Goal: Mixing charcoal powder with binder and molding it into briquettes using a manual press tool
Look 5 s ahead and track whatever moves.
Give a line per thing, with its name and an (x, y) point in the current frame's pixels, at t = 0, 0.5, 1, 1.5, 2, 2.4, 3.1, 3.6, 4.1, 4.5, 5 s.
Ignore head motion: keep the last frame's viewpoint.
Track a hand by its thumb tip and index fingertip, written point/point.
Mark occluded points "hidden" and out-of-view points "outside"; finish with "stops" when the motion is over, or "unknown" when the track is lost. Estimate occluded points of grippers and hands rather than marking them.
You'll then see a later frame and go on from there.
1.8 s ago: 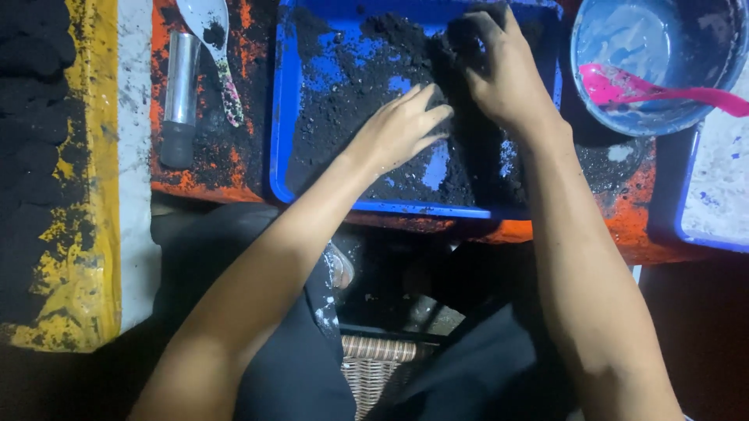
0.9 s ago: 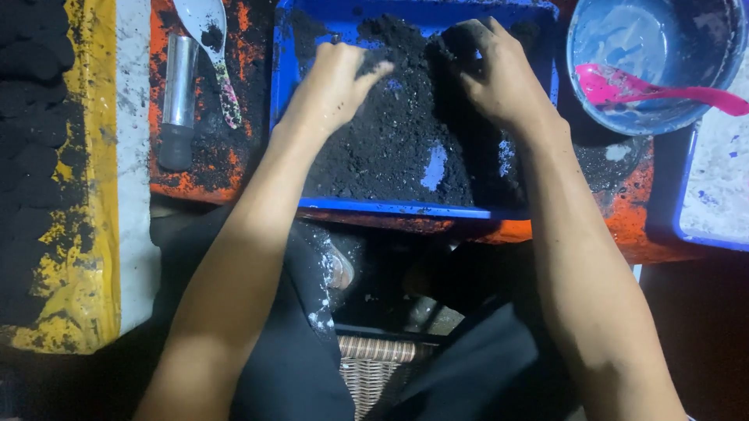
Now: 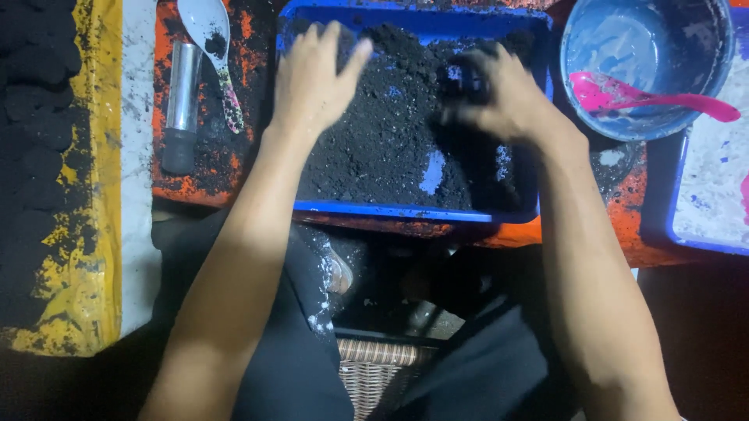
black charcoal powder mixture: (400, 123) (395, 131) (393, 122) (399, 119) (440, 132) (434, 134) (411, 137) (413, 134) (400, 134) (406, 128) (414, 128)
left hand: (372, 46)/(341, 39) (398, 74)/(375, 34) (378, 29)/(371, 3) (366, 32)/(340, 6) (449, 172)/(468, 143) (432, 112)/(412, 135) (380, 174)/(341, 138) (380, 158)/(368, 140) (402, 96)/(392, 113) (398, 99)/(393, 91) (384, 73)/(353, 65)
right hand: (451, 123)/(466, 49) (375, 147)/(381, 78) (422, 91)/(405, 88) (445, 78)/(449, 85) (467, 45)/(480, 52) (466, 74)/(473, 61) (445, 193)/(489, 161) (380, 185)/(386, 127) (417, 122)/(420, 125) (446, 109)/(457, 95) (453, 105)/(465, 77)

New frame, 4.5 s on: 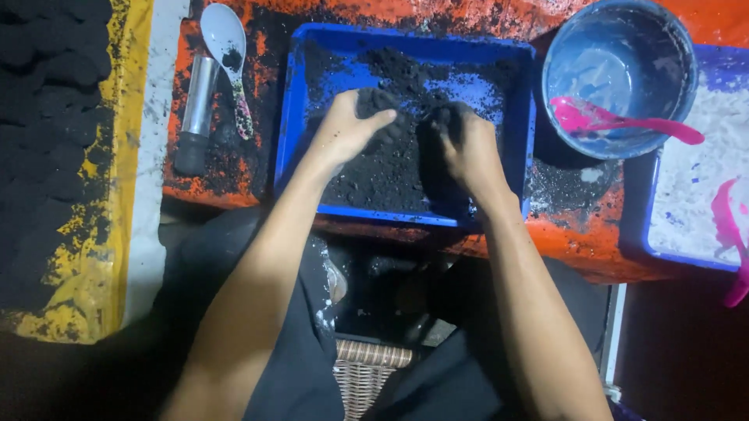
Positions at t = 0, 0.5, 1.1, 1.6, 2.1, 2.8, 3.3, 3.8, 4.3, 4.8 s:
left hand: (393, 115)/(390, 108) (382, 92)/(356, 85) (382, 147)/(351, 111) (342, 155)/(335, 134) (358, 100)/(340, 134) (363, 134)/(359, 110) (373, 114)/(360, 105) (377, 126)/(372, 102) (363, 115)/(361, 98) (380, 139)/(378, 105)
right hand: (436, 125)/(446, 113) (442, 122)/(453, 98) (444, 115)/(450, 112) (443, 134)/(447, 140) (443, 130)/(448, 143) (463, 121)/(467, 108) (455, 122)/(468, 101) (443, 110)/(427, 92) (457, 120)/(447, 115) (416, 113)/(417, 91)

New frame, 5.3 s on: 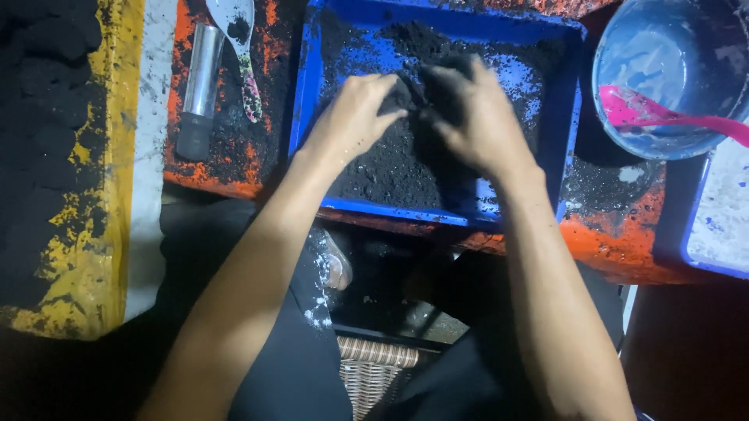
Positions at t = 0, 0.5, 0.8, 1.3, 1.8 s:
left hand: (403, 119)/(403, 95) (405, 108)/(388, 73) (392, 75)/(380, 68) (394, 75)/(374, 63) (390, 72)/(365, 42)
right hand: (424, 119)/(427, 75) (420, 112)/(428, 129) (425, 132)/(409, 98) (381, 182)/(358, 173) (410, 122)/(427, 137)

